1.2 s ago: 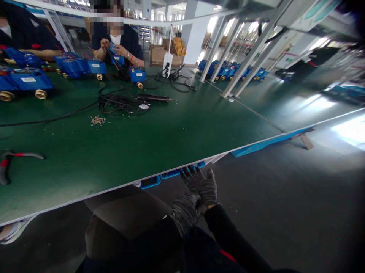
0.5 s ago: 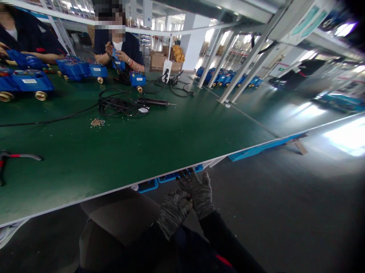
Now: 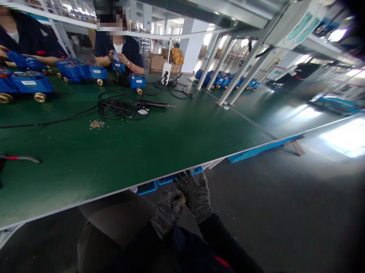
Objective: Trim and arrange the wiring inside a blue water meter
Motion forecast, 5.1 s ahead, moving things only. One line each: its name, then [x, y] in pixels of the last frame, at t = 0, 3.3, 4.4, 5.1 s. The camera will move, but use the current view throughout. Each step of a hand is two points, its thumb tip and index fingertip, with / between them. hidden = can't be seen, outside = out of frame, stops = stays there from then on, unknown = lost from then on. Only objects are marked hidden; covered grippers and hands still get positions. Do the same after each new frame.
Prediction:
right hand: [202, 171]/[186, 169] [128, 122]/[130, 120] [120, 119]/[122, 117] [70, 132]/[64, 128]

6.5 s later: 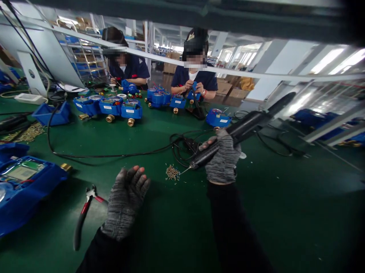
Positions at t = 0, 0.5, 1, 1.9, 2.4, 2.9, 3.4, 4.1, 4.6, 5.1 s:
black corded electric screwdriver: [231, 136] [211, 140] [229, 139] [211, 138] [203, 141] [205, 142] [214, 140] [204, 141] [202, 142] [208, 142]
left hand: [128, 174]/[135, 169] [130, 174]/[135, 171] [160, 180]/[167, 180] unknown
right hand: [218, 128]/[222, 130] [200, 132]/[205, 133] [222, 128]/[219, 129] [199, 133]/[203, 133] [191, 134]/[196, 134] [193, 133]/[198, 133] [205, 130]/[204, 130] [192, 134]/[198, 133] [191, 134]/[197, 135] [197, 133]/[202, 133]

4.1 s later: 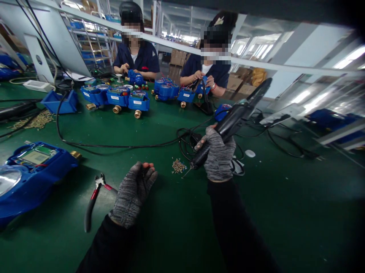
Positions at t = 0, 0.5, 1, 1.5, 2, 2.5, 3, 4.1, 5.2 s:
black corded electric screwdriver: [220, 135] [218, 136] [225, 136] [233, 136] [216, 135] [215, 137] [238, 135] [211, 137] [221, 137]
left hand: [140, 168]/[143, 164] [134, 166]/[137, 162] [149, 167]/[150, 167] [165, 176]/[166, 174] [143, 167]/[146, 165] [143, 167]/[146, 165] [152, 168]/[153, 168] [145, 167]/[147, 165] [134, 165]/[134, 162]
right hand: [207, 127]/[212, 127] [206, 127]/[210, 129] [214, 126]/[217, 127] [226, 124]/[223, 125] [200, 129]/[206, 128] [201, 129]/[207, 129] [231, 124]/[229, 125] [199, 130]/[204, 129] [208, 128]/[213, 128]

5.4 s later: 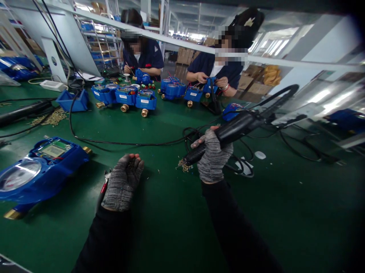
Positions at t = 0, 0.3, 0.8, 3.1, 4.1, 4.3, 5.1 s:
black corded electric screwdriver: [220, 137] [207, 138] [193, 136] [226, 128] [246, 128] [247, 128] [234, 132]
left hand: [130, 158]/[130, 156] [128, 159]/[128, 156] [122, 158]/[124, 156] [148, 164]/[148, 161] [157, 164]/[157, 164] [159, 165]/[160, 164] [158, 162]/[161, 165]
right hand: [207, 129]/[213, 129] [195, 131]/[200, 130] [179, 129]/[185, 128] [212, 121]/[218, 121] [234, 119]/[240, 120] [238, 118]/[240, 122] [222, 123]/[229, 124]

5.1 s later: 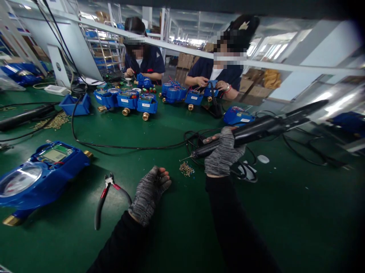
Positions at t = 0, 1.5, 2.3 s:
black corded electric screwdriver: [237, 137] [247, 134] [240, 137]
left hand: [160, 166]/[162, 170] [168, 173]/[167, 171] [161, 169]/[161, 170]
right hand: [224, 127]/[231, 129] [238, 120]/[237, 123] [228, 127]/[235, 128]

